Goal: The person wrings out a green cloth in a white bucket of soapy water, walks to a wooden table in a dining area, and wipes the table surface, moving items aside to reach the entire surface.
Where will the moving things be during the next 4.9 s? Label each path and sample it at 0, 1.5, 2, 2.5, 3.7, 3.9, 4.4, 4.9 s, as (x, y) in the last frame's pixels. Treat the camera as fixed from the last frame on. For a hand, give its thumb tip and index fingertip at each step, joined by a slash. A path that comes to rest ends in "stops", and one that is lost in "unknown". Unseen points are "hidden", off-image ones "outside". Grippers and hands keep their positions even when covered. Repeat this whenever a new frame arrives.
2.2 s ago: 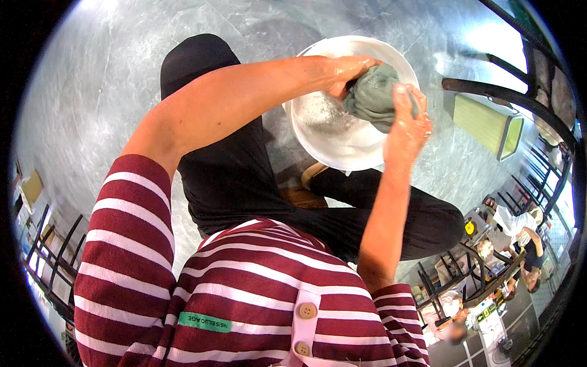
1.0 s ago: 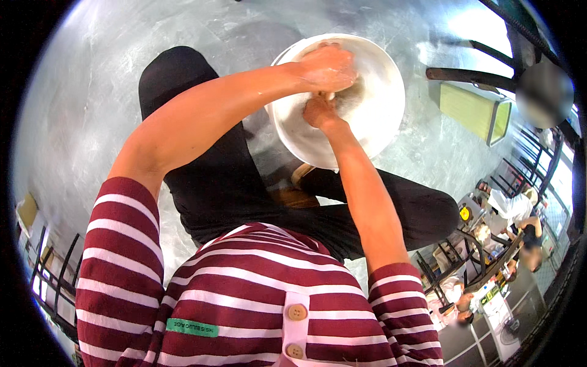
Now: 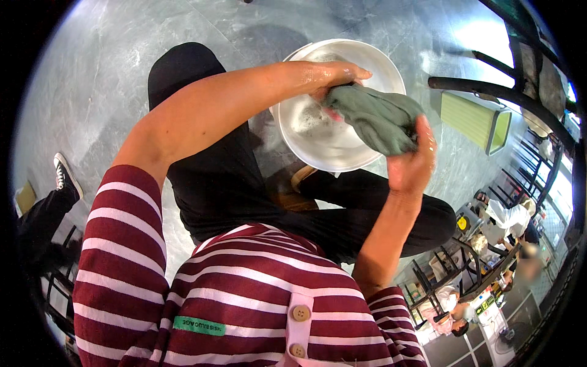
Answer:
green cloth: (378, 117) (313, 109) (377, 119) (338, 82) (329, 96) (319, 108) (351, 113) (343, 81)
left hand: (369, 76)/(362, 99) (342, 82)/(339, 81) (366, 86)/(357, 96) (361, 74)/(359, 82) (348, 81)/(340, 72) (347, 78)/(342, 74) (358, 82)/(344, 86) (360, 73)/(362, 85)
right hand: (418, 116)/(400, 100) (324, 110)/(322, 106) (424, 142)/(410, 111) (317, 84)/(323, 65) (330, 105)/(331, 103) (330, 113)/(332, 110) (373, 113)/(361, 102) (337, 90)/(340, 78)

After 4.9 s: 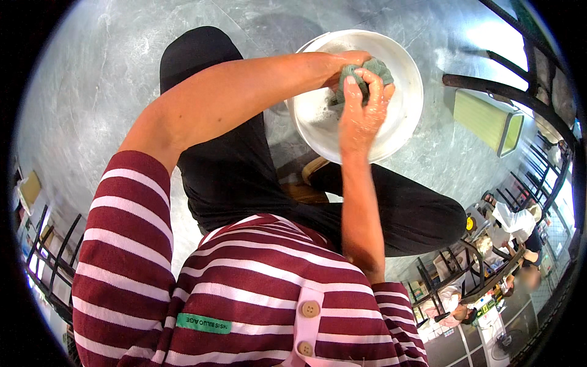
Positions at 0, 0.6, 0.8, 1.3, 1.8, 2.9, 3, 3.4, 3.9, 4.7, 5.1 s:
green cloth: (367, 78) (367, 96) (359, 100) (339, 109) (388, 101) (334, 95) (340, 98) (350, 108) (392, 102) (381, 108) (376, 111)
left hand: (382, 72)/(383, 84) (372, 79)/(370, 72) (368, 76)/(374, 61) (382, 80)/(365, 78) (393, 76)/(389, 90) (374, 69)/(370, 64) (370, 69)/(364, 65) (368, 78)/(361, 78) (372, 72)/(367, 73) (369, 74)/(366, 75) (366, 72)/(364, 73)
right hand: (362, 86)/(366, 74) (374, 78)/(372, 77) (350, 93)/(356, 89) (346, 105)/(343, 102) (419, 100)/(417, 85) (335, 101)/(337, 95) (341, 103)/(342, 101) (358, 99)/(352, 97) (421, 121)/(425, 94) (349, 98)/(347, 91) (396, 120)/(392, 98)

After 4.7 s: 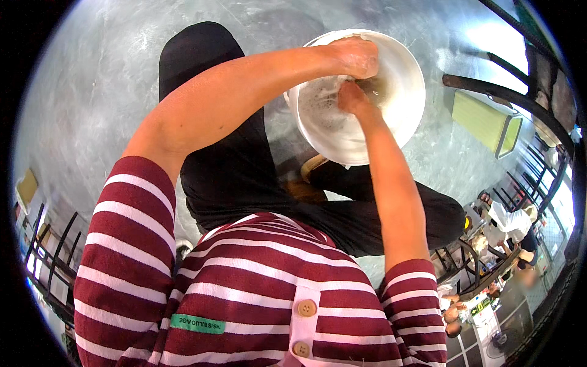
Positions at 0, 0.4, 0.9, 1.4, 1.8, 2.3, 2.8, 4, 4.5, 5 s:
green cloth: (377, 102) (373, 106) (359, 92) (345, 86) (338, 95) (394, 111) hidden (383, 120) (350, 104) (330, 95)
left hand: (364, 67)/(361, 68) (361, 66)/(358, 66) (359, 65)/(357, 65) (353, 59)/(349, 67) (356, 66)/(355, 67) (355, 66)/(350, 66) (375, 63)/(376, 60) (364, 65)/(378, 61) (361, 65)/(361, 63) (357, 63)/(354, 63)
right hand: (345, 91)/(342, 84) (393, 115)/(389, 92) (381, 87)/(379, 68) (349, 84)/(346, 77) (344, 98)/(339, 87) (409, 125)/(407, 91) (335, 84)/(340, 69) (422, 113)/(412, 100) (336, 82)/(335, 65) (347, 97)/(345, 80)

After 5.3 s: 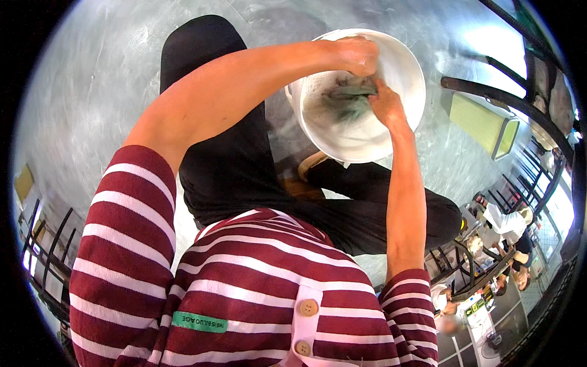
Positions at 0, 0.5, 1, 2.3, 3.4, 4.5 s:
green cloth: (350, 98) (343, 93) (345, 88) (331, 97) (380, 108) (388, 108)
left hand: (359, 65)/(354, 64) (361, 69)/(359, 70) (360, 68)/(357, 67) (374, 71)/(366, 69) (396, 98)/(391, 110) (405, 94)/(397, 108)
right hand: (364, 100)/(365, 77) (343, 88)/(343, 90) (335, 103)/(337, 90) (345, 92)/(345, 83) (395, 83)/(382, 71) (385, 116)/(405, 71)

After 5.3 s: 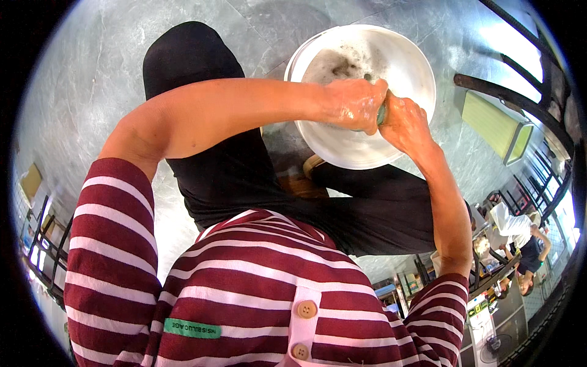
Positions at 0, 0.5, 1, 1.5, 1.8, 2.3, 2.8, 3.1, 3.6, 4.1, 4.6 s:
green cloth: (381, 112) (380, 82) (371, 116) (377, 118) (379, 122) (370, 122) (399, 120) (403, 136) (399, 115) (314, 88) (328, 95)
left hand: (367, 127)/(371, 97) (395, 86)/(382, 77) (402, 116)/(390, 124) (367, 137)/(364, 117) (364, 131)/(373, 112) (393, 124)/(387, 109) (410, 157)/(402, 132) (397, 149)/(392, 125) (383, 121)/(388, 100) (314, 119)/(289, 83) (342, 123)/(307, 99)
right hand: (385, 119)/(387, 105) (404, 109)/(414, 62) (387, 113)/(389, 78) (388, 126)/(388, 121) (376, 140)/(379, 137) (393, 125)/(374, 69) (399, 125)/(402, 103) (405, 140)/(407, 128) (389, 136)/(388, 103) (347, 216)/(346, 216) (270, 208)/(265, 211)

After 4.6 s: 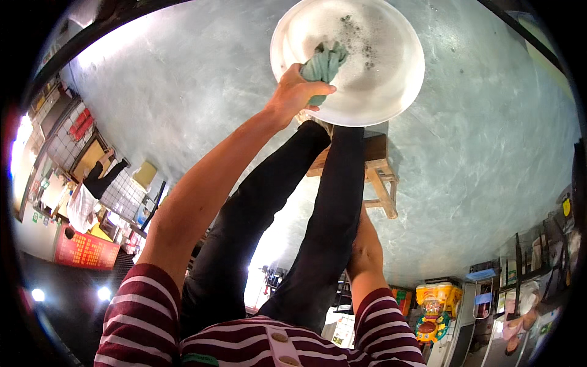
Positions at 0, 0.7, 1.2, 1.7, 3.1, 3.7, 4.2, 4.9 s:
green cloth: (322, 68) (325, 69) (315, 63) (367, 217) (291, 365) hidden (225, 311) (235, 268)
small wooden stool: (360, 163) (477, 99) hidden hidden hidden hidden hidden hidden
left hand: (334, 88)/(315, 75) (333, 94)/(318, 71) (329, 90)/(316, 65) (348, 256)/(359, 206) outside/(276, 331) unknown
right hand: (347, 170)/(345, 173) (489, 105)/(491, 96) unknown

